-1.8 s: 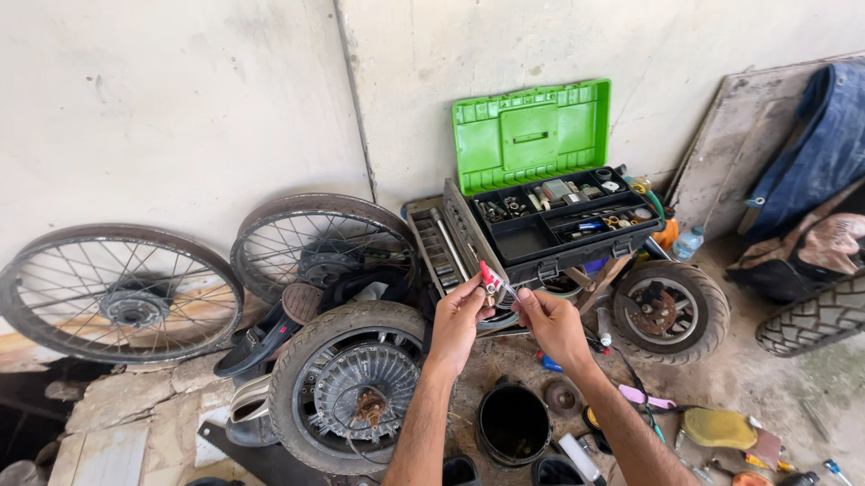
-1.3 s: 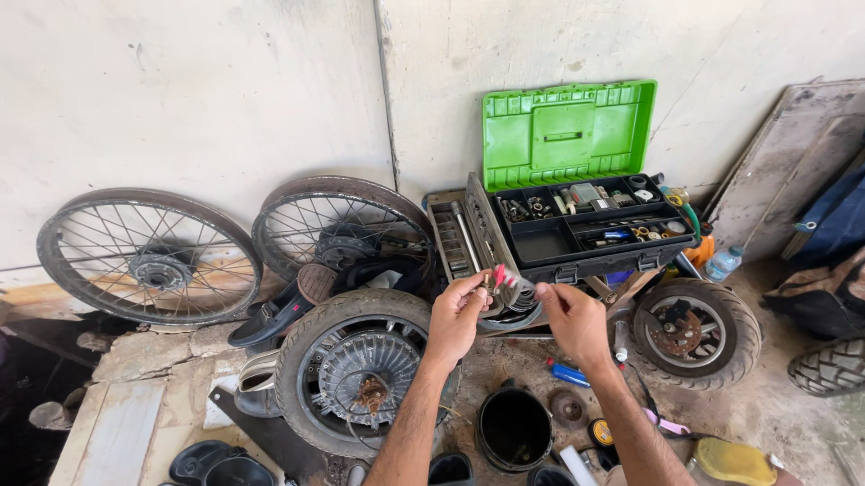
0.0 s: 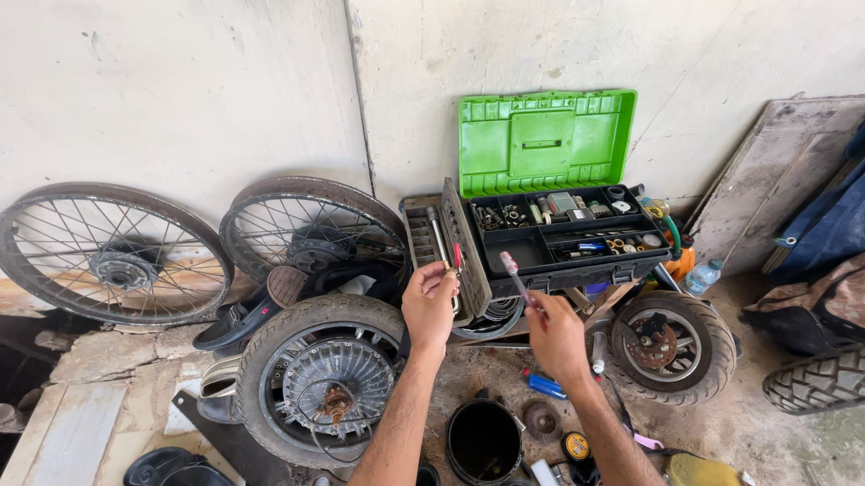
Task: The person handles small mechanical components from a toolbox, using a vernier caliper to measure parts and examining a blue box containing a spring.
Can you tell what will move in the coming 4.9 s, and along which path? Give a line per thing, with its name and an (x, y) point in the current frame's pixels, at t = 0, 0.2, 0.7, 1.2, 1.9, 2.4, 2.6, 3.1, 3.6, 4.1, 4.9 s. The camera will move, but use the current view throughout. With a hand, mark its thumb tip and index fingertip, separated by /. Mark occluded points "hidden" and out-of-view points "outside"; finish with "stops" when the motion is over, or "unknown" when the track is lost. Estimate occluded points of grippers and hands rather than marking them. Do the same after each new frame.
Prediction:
red and white toothbrush: (518, 281) (478, 299) (431, 287) (428, 274) (438, 289) stops
small brass valve with red handle: (456, 263) (434, 266) (410, 274) (407, 276) (466, 265) (592, 209) (590, 203) (576, 205) stops
left hand: (450, 274)/(449, 267) (430, 275)/(425, 269) (407, 282)/(404, 278) (405, 285)/(402, 280) (461, 282)/(457, 270) (570, 260)/(562, 242) (576, 254)/(562, 229) (580, 255)/(558, 229) stops
right hand: (528, 309)/(530, 293) (483, 322)/(486, 306) (434, 303)/(439, 295) (432, 293)/(439, 282) (472, 273)/(467, 266) (598, 216)/(598, 204) (599, 202)/(597, 195) (591, 207)/(586, 202) (593, 210)/(585, 204) (580, 208)/(586, 207) (620, 205)/(616, 202)

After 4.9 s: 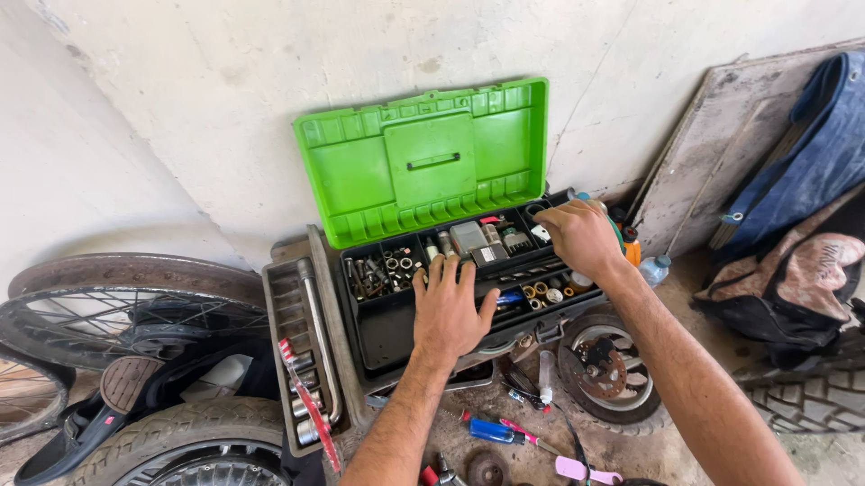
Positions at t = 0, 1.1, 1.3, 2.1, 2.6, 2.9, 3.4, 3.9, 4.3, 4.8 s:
left hand: (495, 293)/(467, 266) (486, 372)/(482, 350) (464, 393)/(457, 378) outside outside outside outside outside outside outside
right hand: (543, 222)/(539, 217) (547, 336)/(542, 320) (537, 362)/(528, 340) outside/(482, 470) outside outside outside outside outside outside

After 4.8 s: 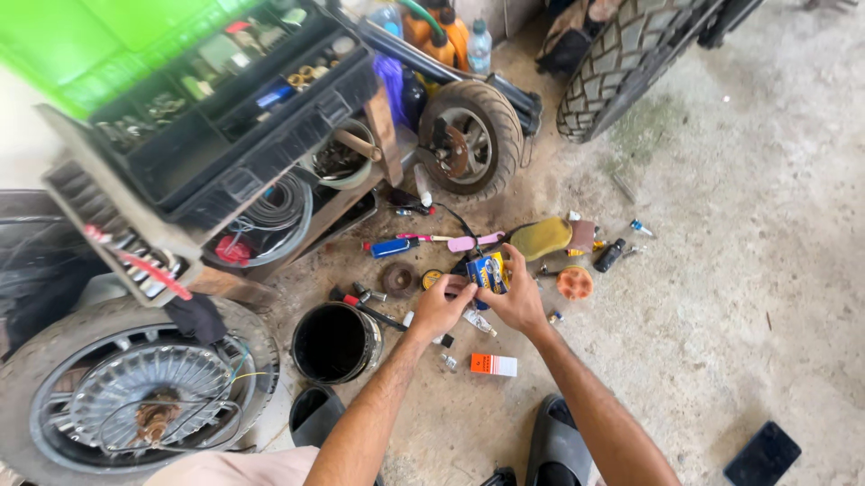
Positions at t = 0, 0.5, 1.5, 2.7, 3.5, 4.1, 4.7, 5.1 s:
blue and yellow cardboard box: (488, 274) (443, 269) (427, 240) (656, 211) (680, 223) (644, 208) (509, 111) (440, 111)
small brown rag: (474, 289) (474, 289) (474, 289) (689, 185) (722, 250) (662, 163) (556, 144) (491, 140)
left hand: (474, 287)/(466, 283) (442, 271)/(452, 249) (444, 253)/(412, 225) (647, 208)/(639, 184) (675, 225)/(665, 211) (631, 199)/(650, 189) (498, 110)/(527, 108) (419, 106)/(477, 104)
right hand: (478, 291)/(509, 243) (454, 274)/(449, 240) (464, 316)/(466, 291) (702, 212)/(679, 176) (766, 266)/(710, 221) (682, 173)/(659, 132) (565, 163)/(570, 98) (500, 155)/(505, 91)

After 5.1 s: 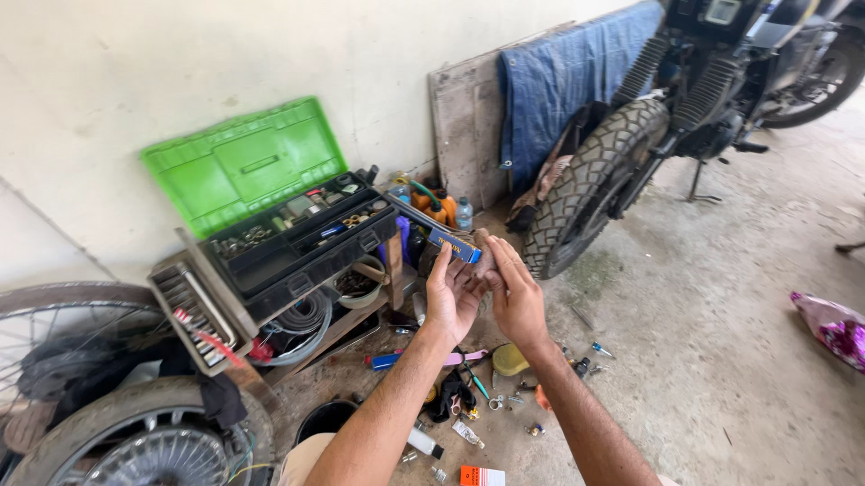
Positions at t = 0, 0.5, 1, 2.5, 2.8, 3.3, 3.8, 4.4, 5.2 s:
blue and yellow cardboard box: (456, 247) (422, 251) (375, 257) (348, 272) (370, 282) (349, 274) (354, 275) (358, 272) (372, 279)
small brown rag: (484, 262) (444, 275) (417, 284) (358, 256) (379, 254) (371, 271) (377, 279) (397, 262) (396, 263)
left hand: (442, 245)/(474, 248) (420, 254)/(437, 253) (395, 254)/(359, 247) (330, 276)/(365, 253) (347, 276)/(361, 258) (340, 276)/(330, 260) (343, 283)/(328, 272) (348, 279)/(340, 264) (379, 290)/(360, 260)
right hand: (489, 274)/(491, 239) (451, 276)/(453, 243) (420, 281)/(417, 255) (359, 292)/(350, 265) (381, 278)/(378, 250) (375, 291)/(370, 264) (378, 292)/(388, 267) (401, 263)/(396, 241) (399, 266)/(396, 241)

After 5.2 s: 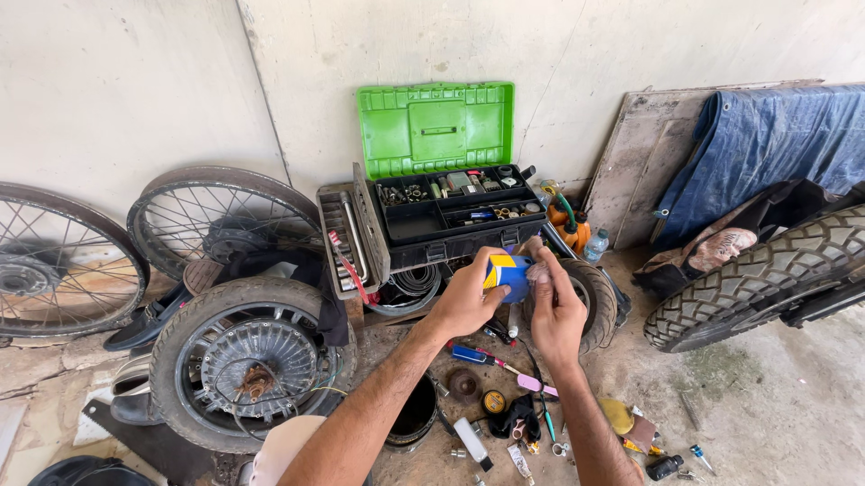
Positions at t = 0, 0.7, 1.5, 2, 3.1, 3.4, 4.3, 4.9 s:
blue and yellow cardboard box: (508, 277) (503, 276) (500, 279) (500, 271) (499, 277) (497, 278) (473, 258) (477, 265)
small brown rag: (538, 271) (522, 270) (523, 272) (527, 284) (515, 282) (514, 281) (499, 281) (505, 290)
left hand: (511, 289)/(505, 254) (501, 294)/(502, 264) (505, 296)/(502, 265) (503, 280)/(492, 262) (506, 289)/(498, 250) (504, 297)/(502, 250) (479, 258)/(462, 240) (483, 260)/(467, 249)
right hand: (542, 276)/(547, 251) (528, 281)/(526, 260) (527, 282)/(521, 261) (532, 280)/(535, 256) (515, 287)/(514, 265) (516, 285)/(516, 262) (505, 285)/(504, 270) (499, 292)/(505, 277)

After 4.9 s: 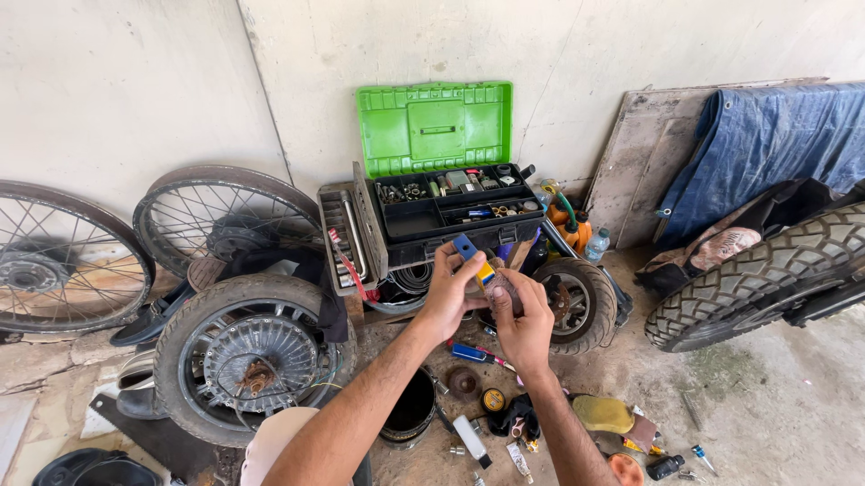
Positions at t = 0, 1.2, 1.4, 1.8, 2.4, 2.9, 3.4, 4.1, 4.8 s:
blue and yellow cardboard box: (474, 262) (459, 266) (457, 262) (436, 227) (431, 222) (428, 227) (421, 224) stops
small brown rag: (501, 286) (495, 328) (483, 320) (473, 262) (468, 245) (467, 246) hidden hidden hidden
left hand: (480, 257)/(465, 247) (481, 287)/(441, 232) (470, 281)/(438, 228) (433, 243)/(403, 207) (428, 256)/(410, 230) (437, 268)/(414, 242) (438, 267)/(415, 239) (439, 266)/(415, 241) (433, 278)/(416, 249)
right hand: (495, 289)/(502, 273) (492, 282)/(487, 296) (470, 281)/(475, 284) (460, 228)/(469, 233) (449, 217)/(455, 218) (443, 222)/(454, 222) (433, 219)/(425, 203) (427, 217)/(423, 211) (406, 236)/(431, 228)

